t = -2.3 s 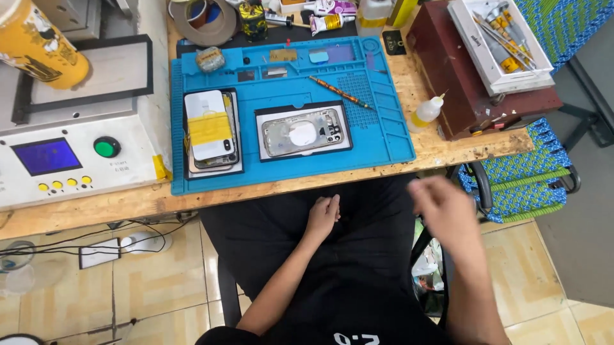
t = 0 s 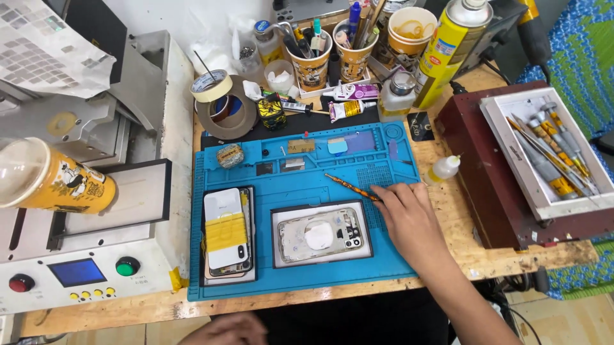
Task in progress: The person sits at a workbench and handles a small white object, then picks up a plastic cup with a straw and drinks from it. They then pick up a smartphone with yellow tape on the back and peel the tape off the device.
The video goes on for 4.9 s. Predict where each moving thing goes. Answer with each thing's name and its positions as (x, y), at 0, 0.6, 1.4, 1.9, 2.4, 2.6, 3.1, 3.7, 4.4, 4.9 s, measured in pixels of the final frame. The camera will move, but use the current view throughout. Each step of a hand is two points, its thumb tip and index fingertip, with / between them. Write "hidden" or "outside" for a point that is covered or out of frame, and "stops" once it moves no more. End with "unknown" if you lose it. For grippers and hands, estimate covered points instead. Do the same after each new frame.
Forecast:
yellow drink cup with dome lid and straw: (58, 180) (58, 180) (58, 180) (58, 180) (58, 180) (58, 180) (45, 176) outside outside outside
thin orange patterned craft knife: (353, 188) (375, 217) hidden hidden hidden hidden hidden hidden hidden hidden
right hand: (375, 202)/(373, 184) (380, 229)/(387, 217) (532, 102)/(552, 75) (423, 237)/(413, 213) (288, 200)/(272, 188) (297, 210)/(278, 198) (310, 197)/(294, 186) (318, 200)/(298, 188) outside outside

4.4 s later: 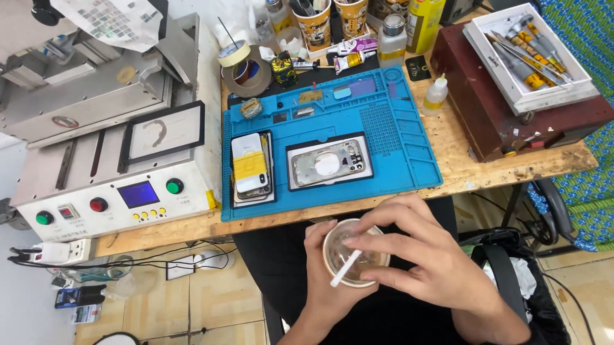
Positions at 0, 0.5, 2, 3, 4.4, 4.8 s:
yellow drink cup with dome lid and straw: (355, 253) (354, 273) (359, 294) (354, 292) (54, 128) (100, 120)
left hand: (381, 276)/(332, 224) (388, 290)/(338, 231) (368, 285)/(346, 248) (375, 293)/(347, 247) (94, 123)/(14, 115) (131, 117)/(65, 111)
right hand: (361, 275)/(348, 242) (375, 284)/(360, 280) (395, 331)/(364, 325) (371, 298)/(363, 330) (345, 200)/(335, 175) (359, 189)/(348, 173)

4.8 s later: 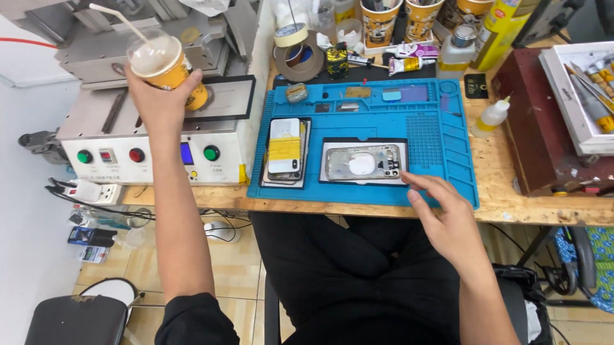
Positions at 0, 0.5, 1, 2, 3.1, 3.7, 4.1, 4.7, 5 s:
white phone wrapped in yellow bands: (284, 146) (284, 146) (284, 146) (284, 146) (296, 143) (317, 143) (318, 142) (328, 115) (354, 110)
phone box with gold iPhone picture: (283, 179) (283, 179) (283, 179) (283, 179) (310, 149) (329, 146) (330, 149) (324, 153) (324, 153)
bare silver phone housing: (363, 163) (363, 163) (362, 167) (359, 166) (389, 161) (393, 156) stops
black-edged white box tray: (364, 165) (364, 165) (364, 170) (360, 169) (390, 164) (394, 157) stops
left hand: (198, 74)/(141, 54) (206, 90)/(101, 67) (271, 273)/(274, 275) (293, 230)/(270, 219) (313, 163)/(278, 118) (332, 158)/(294, 123) (324, 160)/(296, 120) (334, 134)/(295, 97) (353, 142)/(315, 104)
right hand: (410, 193)/(400, 174) (397, 167)/(385, 152) (348, 152)/(341, 141) (297, 134)/(312, 131) (384, 132)/(371, 130) (392, 124)/(377, 124) (389, 126)/(380, 121) (346, 101)/(328, 122) (354, 104)/(350, 101)

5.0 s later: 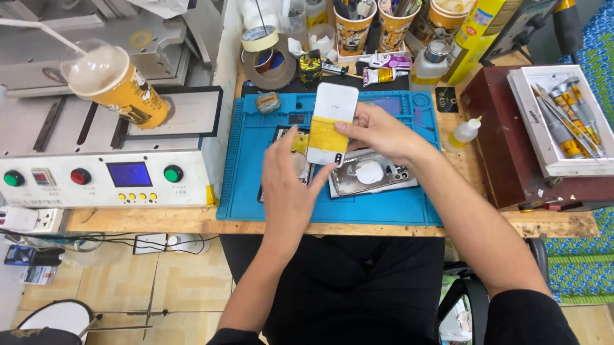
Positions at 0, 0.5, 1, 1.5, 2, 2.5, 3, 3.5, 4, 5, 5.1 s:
white phone wrapped in yellow bands: (331, 126) (345, 109) (330, 126) (346, 106) (362, 100) (364, 112) (358, 115) (369, 106) (419, 82) (363, 112) (363, 113)
metal phone plate with round hole and yellow patches: (297, 151) (299, 165) (298, 167) (298, 167) (298, 167) (301, 166) (304, 165) (306, 162) (362, 111) hidden hidden
phone box with gold iPhone picture: (288, 165) (288, 165) (288, 165) (288, 165) (288, 165) (288, 165) (288, 165) (288, 165) (288, 165) (288, 165) (317, 170)
left hand: (334, 166)/(293, 126) (321, 196)/(282, 158) (329, 167)/(297, 151) (278, 165)/(273, 166) (273, 170)/(274, 162) (297, 185)/(287, 172) (319, 185)/(292, 167) (283, 165)/(266, 139) (344, 99)/(350, 92) (336, 126)/(337, 110) (307, 149)/(292, 130)
right hand: (333, 125)/(328, 120) (348, 100)/(345, 90) (327, 120)/(325, 104) (347, 108)/(353, 82) (365, 93)/(369, 75) (364, 101)/(361, 80) (358, 101)/(355, 96) (372, 91)/(361, 84) (432, 72)/(411, 58) (381, 89)/(367, 93) (375, 92)/(364, 95)

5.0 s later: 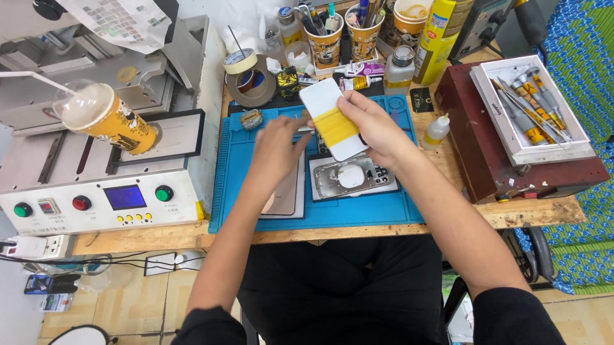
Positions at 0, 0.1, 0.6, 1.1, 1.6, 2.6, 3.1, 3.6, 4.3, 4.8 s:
white phone wrapped in yellow bands: (334, 121) (333, 122) (323, 135) (324, 135) (312, 154) (295, 139) (302, 136) (302, 139) (303, 132) (301, 141)
left hand: (310, 137)/(310, 121) (282, 161)/(267, 144) (274, 200)/(265, 190) (274, 198)/(267, 187) (265, 187)/(263, 177) (288, 137)/(281, 132) (295, 137)/(290, 134) (296, 138)/(292, 135) (292, 136)/(287, 136) (294, 137)/(290, 130)
right hand: (341, 99)/(331, 104) (336, 102)/(329, 106) (316, 123)/(314, 116) (315, 129)/(315, 115) (315, 163)/(303, 130) (301, 147)/(291, 131) (314, 132)/(294, 132) (313, 135)/(292, 136) (312, 127)/(292, 126) (297, 115)/(301, 130)

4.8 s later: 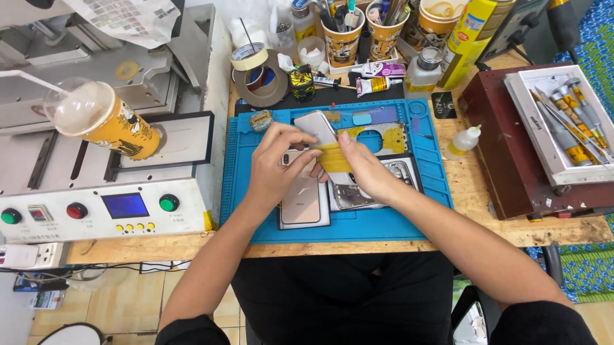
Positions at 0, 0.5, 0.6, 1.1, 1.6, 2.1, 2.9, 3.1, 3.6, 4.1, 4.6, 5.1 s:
white phone wrapped in yellow bands: (326, 151) (326, 150) (326, 150) (337, 138) (338, 141) (339, 140) (342, 138) (349, 127) (330, 127) (326, 122) (325, 121) (327, 128)
left hand: (319, 147)/(315, 140) (318, 145)/(318, 145) (319, 149)/(317, 147) (275, 188)/(262, 188) (277, 186)/(275, 186) (301, 170)/(297, 171) (331, 134)/(324, 127) (349, 118)/(342, 116) (331, 132)/(329, 128) (331, 131)/(328, 125) (328, 128)/(322, 122) (327, 134)/(326, 131)
right hand: (327, 125)/(323, 137) (338, 135)/(314, 142) (339, 133)/(312, 143) (350, 118)/(317, 132) (350, 121)/(319, 134) (352, 121)/(320, 133) (361, 114)/(320, 133) (366, 106)/(340, 121) (345, 128)/(322, 122) (342, 126)/(321, 120) (342, 126)/(321, 121) (343, 128)/(323, 126)

